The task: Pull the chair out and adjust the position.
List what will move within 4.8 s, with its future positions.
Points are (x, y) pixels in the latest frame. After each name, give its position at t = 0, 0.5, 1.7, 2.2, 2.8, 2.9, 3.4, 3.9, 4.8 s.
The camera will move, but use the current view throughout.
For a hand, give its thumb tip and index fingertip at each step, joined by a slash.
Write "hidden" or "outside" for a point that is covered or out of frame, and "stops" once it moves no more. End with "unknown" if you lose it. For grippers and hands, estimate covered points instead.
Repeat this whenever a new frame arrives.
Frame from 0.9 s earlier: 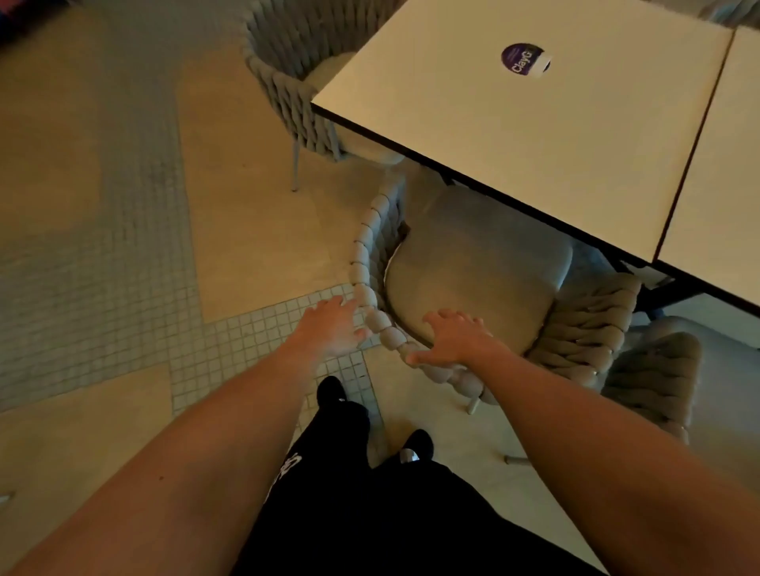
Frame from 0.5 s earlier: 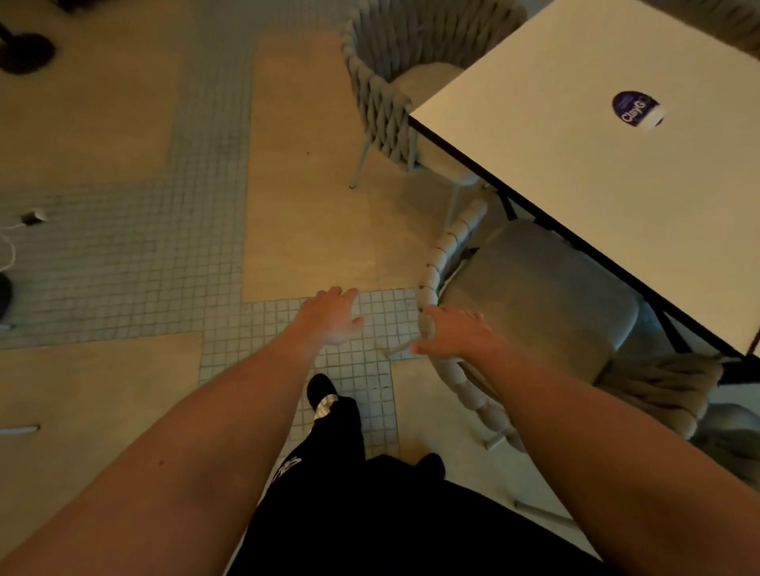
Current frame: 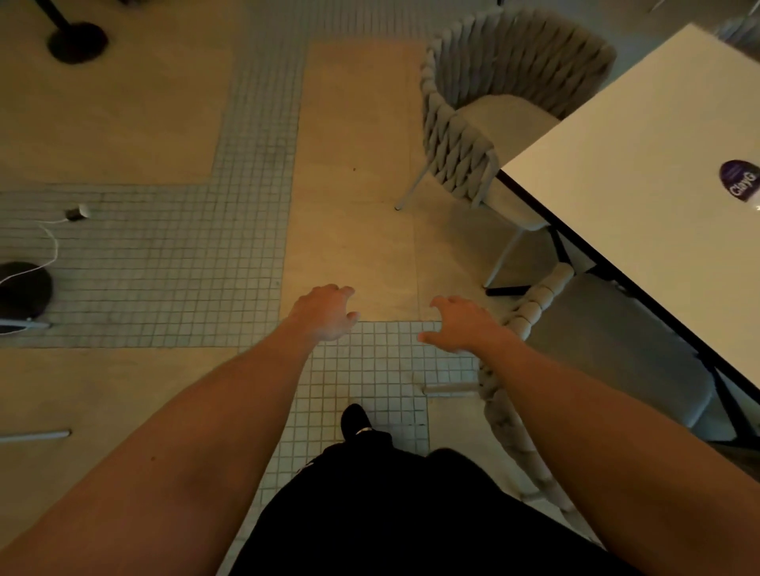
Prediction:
left hand: (358, 310)/(350, 285) (325, 243)/(317, 223) (296, 59)/(293, 52) (325, 17)/(330, 6) outside outside outside (458, 10)/(490, 29) (470, 28)/(469, 34)
right hand: (418, 335)/(432, 304) (378, 258)/(393, 236) (341, 72)/(359, 70) (358, 40)/(378, 42) (411, 16)/(431, 32) (419, 13)/(438, 27) (452, 3)/(472, 31) (439, 24)/(450, 60) (430, 43)/(431, 64)

